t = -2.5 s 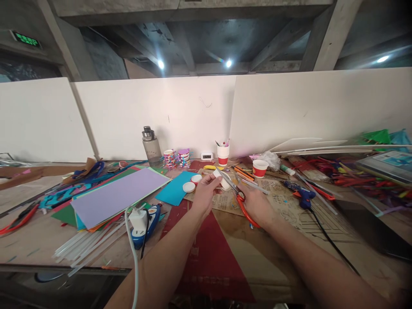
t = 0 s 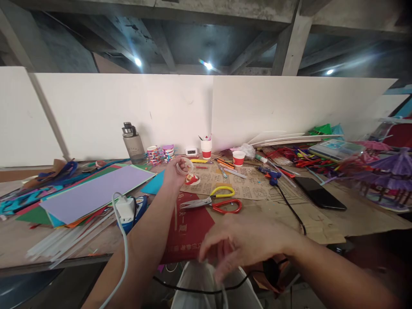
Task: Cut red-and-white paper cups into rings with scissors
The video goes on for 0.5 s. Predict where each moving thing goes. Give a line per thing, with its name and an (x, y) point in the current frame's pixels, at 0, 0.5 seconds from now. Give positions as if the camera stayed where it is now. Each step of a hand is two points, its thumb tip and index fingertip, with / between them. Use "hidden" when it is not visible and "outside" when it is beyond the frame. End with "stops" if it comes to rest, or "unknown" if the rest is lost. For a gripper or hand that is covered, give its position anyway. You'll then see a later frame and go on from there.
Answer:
white paper cup ring: (184, 166) (206, 173)
left hand: (185, 158)/(179, 158) (206, 163)/(206, 162)
right hand: (213, 279)/(205, 273) (209, 171)/(207, 177)

